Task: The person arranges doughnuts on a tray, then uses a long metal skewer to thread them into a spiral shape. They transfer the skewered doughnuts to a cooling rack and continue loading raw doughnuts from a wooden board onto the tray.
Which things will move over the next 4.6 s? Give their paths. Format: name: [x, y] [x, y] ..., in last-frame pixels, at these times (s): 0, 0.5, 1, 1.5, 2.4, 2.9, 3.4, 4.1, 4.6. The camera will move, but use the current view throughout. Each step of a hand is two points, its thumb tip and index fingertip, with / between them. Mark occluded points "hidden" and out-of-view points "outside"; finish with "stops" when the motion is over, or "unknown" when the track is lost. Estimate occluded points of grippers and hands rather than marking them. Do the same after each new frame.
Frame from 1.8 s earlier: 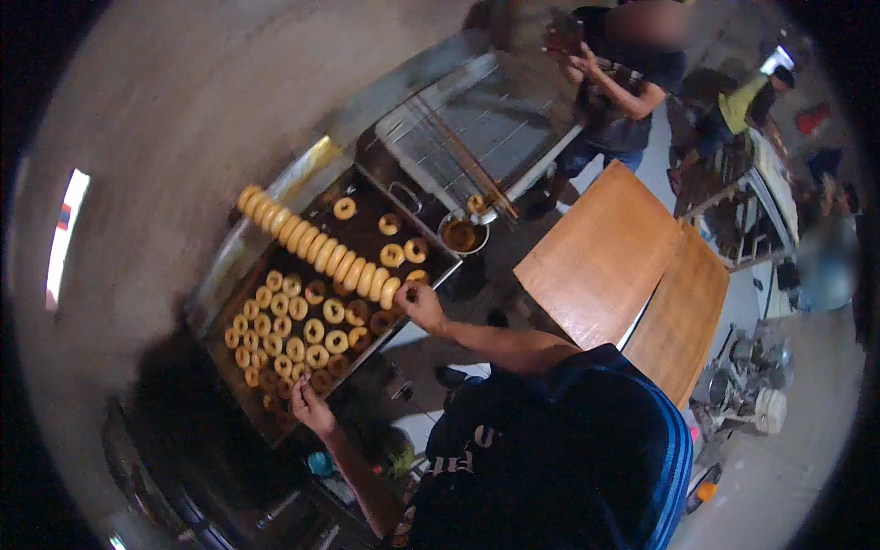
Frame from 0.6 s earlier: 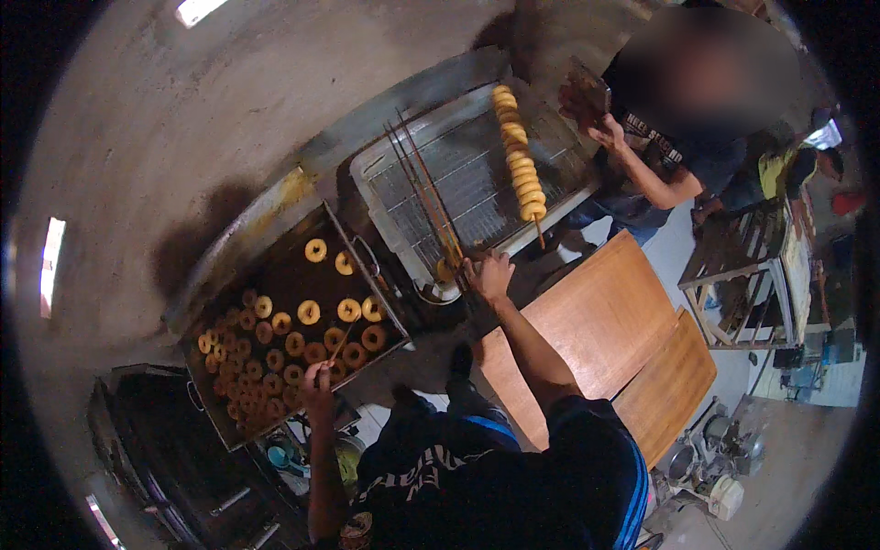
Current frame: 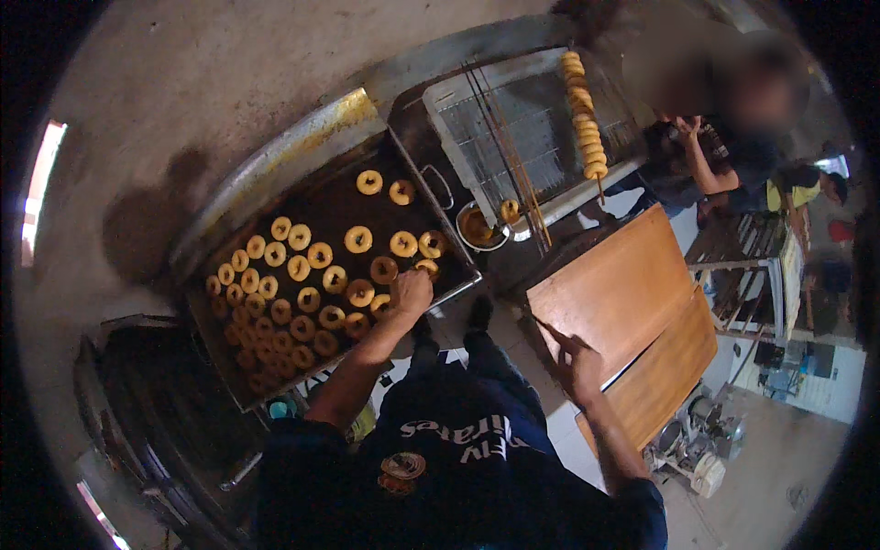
long doughnut skewer: [502, 298] [492, 296] [461, 266] [442, 245] [442, 268] [420, 251] [414, 243] [419, 269] [367, 256]
short thin wooden stick: [425, 267] [398, 222] [377, 187] [350, 187] [360, 243] [331, 230] [302, 225] [327, 259] [285, 254]
left hand: [423, 280]/[419, 282] [388, 222]/[386, 223] [364, 186]/[363, 187] [337, 186]/[336, 188] [350, 243]/[349, 242] [322, 229]/[320, 232] [288, 236]/[289, 236] [318, 268]/[318, 269] [286, 254]/[287, 253]
right hand: [566, 347]/[555, 325] [541, 356]/[536, 338] [509, 327]/[505, 308] [504, 301]/[495, 284] [522, 310]/[508, 293] [501, 285]/[490, 272] [508, 283]/[495, 270] [508, 289]/[494, 280] [450, 265]/[437, 255]

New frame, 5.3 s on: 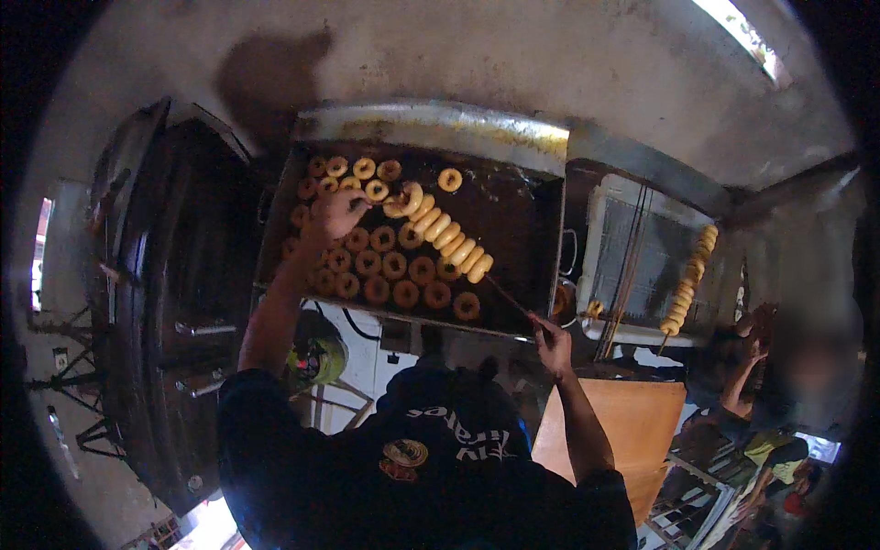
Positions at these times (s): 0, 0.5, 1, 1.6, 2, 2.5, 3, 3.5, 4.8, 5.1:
long doughnut skewer: [476, 267] [480, 288] [458, 268] [425, 243] [432, 261] [453, 280] [415, 262] [419, 252] [441, 290] [412, 262]
short thin wooden stick: [381, 203] hidden hidden hidden hidden hidden hidden hidden [356, 254] hidden
left hand: [365, 206]/[367, 205] [375, 230]/[371, 231] [351, 208]/[347, 212] [331, 190]/[326, 189] [330, 226]/[325, 222] [347, 233]/[343, 228] [321, 215]/[315, 212] [304, 219]/[302, 219] [347, 254]/[341, 250] [322, 233]/[318, 229]
right hand: [538, 327]/[534, 316] [547, 337]/[540, 324] [524, 312]/[516, 299] [496, 295]/[493, 282] [510, 306]/[511, 301] [521, 317]/[522, 310] [494, 292]/[494, 287] [506, 300]/[510, 300] [523, 324]/[524, 314] [487, 299]/[489, 286]

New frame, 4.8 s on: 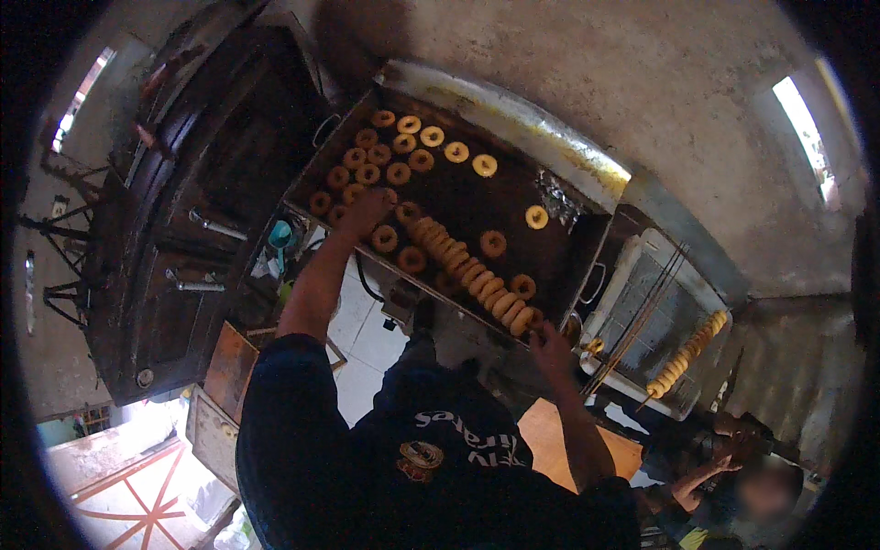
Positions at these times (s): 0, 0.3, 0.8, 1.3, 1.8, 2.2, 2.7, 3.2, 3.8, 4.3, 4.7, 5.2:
long doughnut skewer: [469, 272] [452, 236] [445, 225] [447, 236] [442, 220] [441, 173] [458, 183] [464, 212] [671, 334] [677, 342] [674, 346] [670, 347]
short thin wooden stick: [401, 208] hidden hidden hidden hidden [276, 50] [259, 240] [340, 262] [475, 308] [502, 320] [538, 336] [511, 313]
left hand: [394, 204]/[389, 198] [378, 175]/[375, 170] [360, 151]/[359, 148] [367, 174]/[365, 164] [358, 138]/[359, 140] [249, 68]/[250, 68] [239, 264]/[246, 262] [302, 281]/[309, 278] [449, 304]/[450, 303] [488, 318]/[483, 314] [522, 329]/[519, 326] [498, 321]/[493, 314]
right hand: [533, 334]/[536, 326] [508, 298]/[514, 287] [492, 280]/[500, 273] [506, 300]/[516, 293] [493, 293]/[499, 290] [504, 284]/[508, 284] [513, 280]/[520, 281] [469, 298]/[471, 298] [628, 381]/[620, 384] [634, 377]/[624, 382] [629, 380]/[631, 384] [612, 364]/[618, 359]

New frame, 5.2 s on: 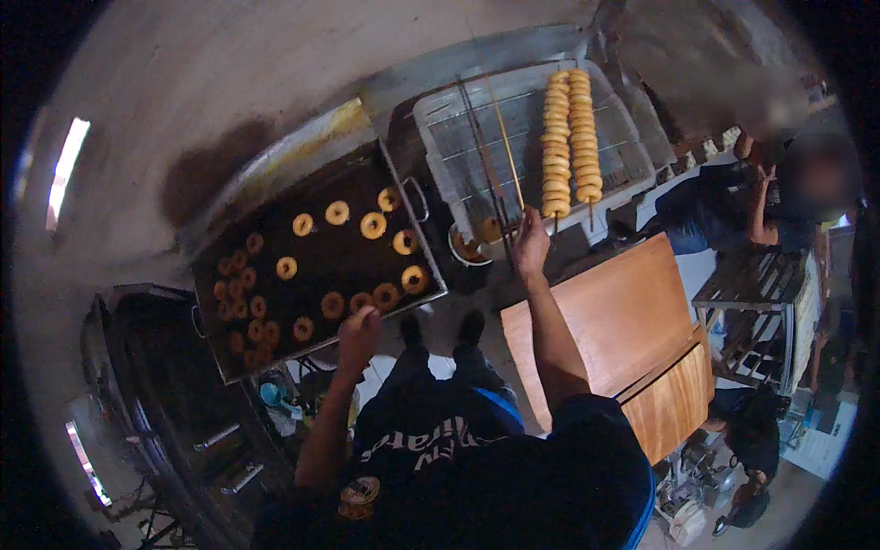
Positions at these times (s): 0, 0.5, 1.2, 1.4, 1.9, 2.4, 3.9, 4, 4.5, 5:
long doughnut skewer: [505, 137] [465, 323] [439, 303] [423, 286] [406, 254] [398, 254] [384, 276] [403, 282] [409, 290] [357, 282]
short thin wooden stick: [381, 300] [387, 282] [345, 230] [353, 235] [331, 205] [305, 225] [293, 286] [308, 301] hidden hidden
left hand: [375, 317]/[372, 314] [383, 287]/[378, 287] [339, 240]/[340, 239] [339, 236]/[340, 236] [318, 208]/[319, 208] [295, 230]/[298, 228] [282, 293]/[285, 292] [297, 310]/[299, 307] [307, 313]/[302, 313] [274, 299]/[274, 302]
right hand: [515, 225]/[517, 215] [507, 400]/[514, 373] [485, 355]/[485, 339] [480, 348]/[476, 333] [459, 314]/[458, 298] [480, 305]/[468, 288] [477, 289]/[459, 278] [498, 291]/[483, 279] [501, 275]/[488, 271] [426, 284]/[415, 279]

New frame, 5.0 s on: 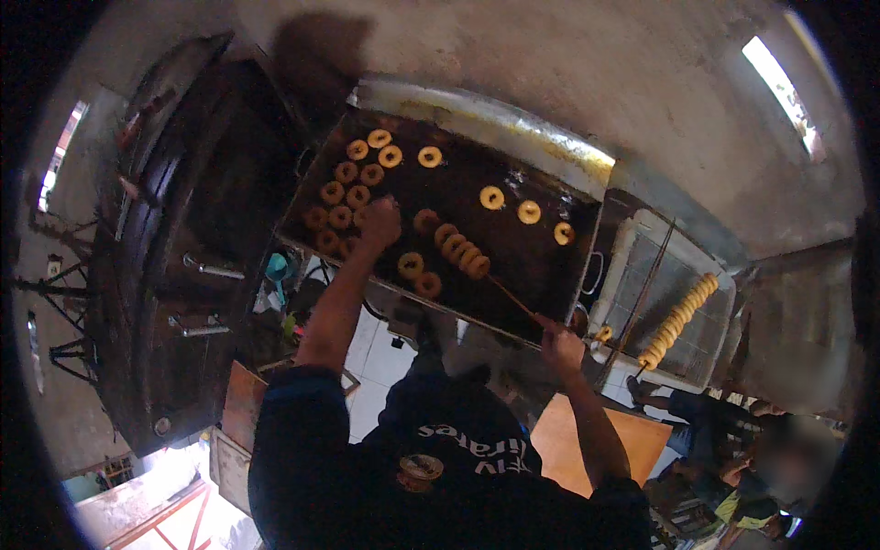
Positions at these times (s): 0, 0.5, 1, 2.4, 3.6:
long doughnut skewer: [488, 276] [454, 268] [434, 255] [427, 257] [423, 229]
left hand: [393, 213]/[389, 214] [363, 242]/[362, 238] [345, 239]/[342, 231] [315, 222]/[311, 221] [334, 196]/[331, 192]
right hand: [543, 331]/[536, 319] [527, 304]/[519, 292] [507, 293]/[498, 283] [489, 285]/[480, 274] [474, 272]/[479, 268]

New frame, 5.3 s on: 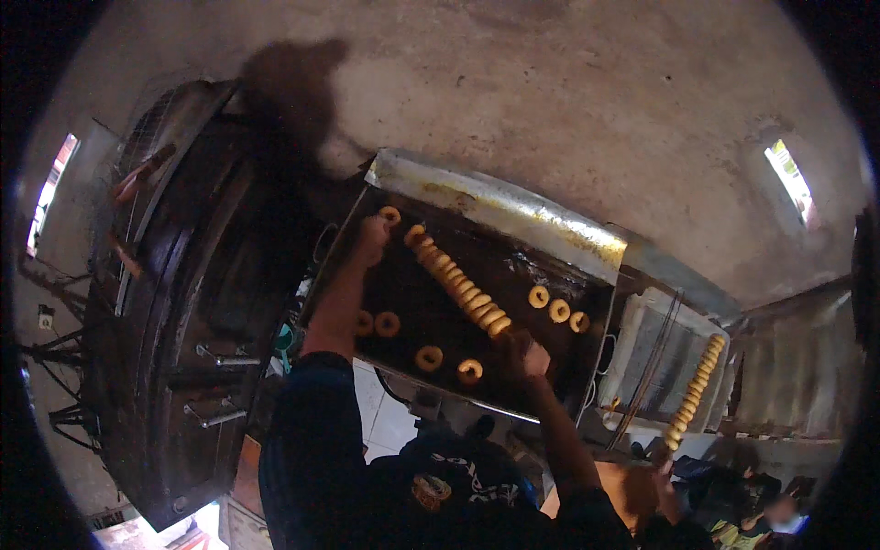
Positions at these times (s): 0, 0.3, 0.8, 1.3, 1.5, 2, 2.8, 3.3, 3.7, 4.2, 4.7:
long doughnut skewer: [462, 287] [446, 296] [426, 304] [426, 282] [425, 270] [430, 257] [498, 331] [647, 355] [694, 386] stops
short thin wooden stick: hidden [380, 250] [370, 240] [359, 231] [355, 232] [297, 349] [322, 390] [458, 398] [471, 408] [527, 414] [511, 393]
left hand: [381, 220]/[379, 221] [366, 250]/[365, 253] [341, 248]/[338, 251] [350, 231]/[349, 229] [333, 245]/[331, 243] [286, 363]/[290, 358] [302, 410]/[305, 403] [432, 408]/[434, 405] [458, 420]/[453, 418] [513, 424]/[505, 418] [503, 389]/[500, 384]
right hand: [507, 339]/[513, 336] [500, 338]/[504, 334] [484, 349]/[489, 341] [475, 330]/[486, 322] [465, 318]/[474, 312] [476, 334]/[482, 332] [498, 373]/[508, 374] [605, 409]/[609, 416] [664, 424]/[656, 426] [653, 422]/[657, 428] [635, 427]/[637, 419]

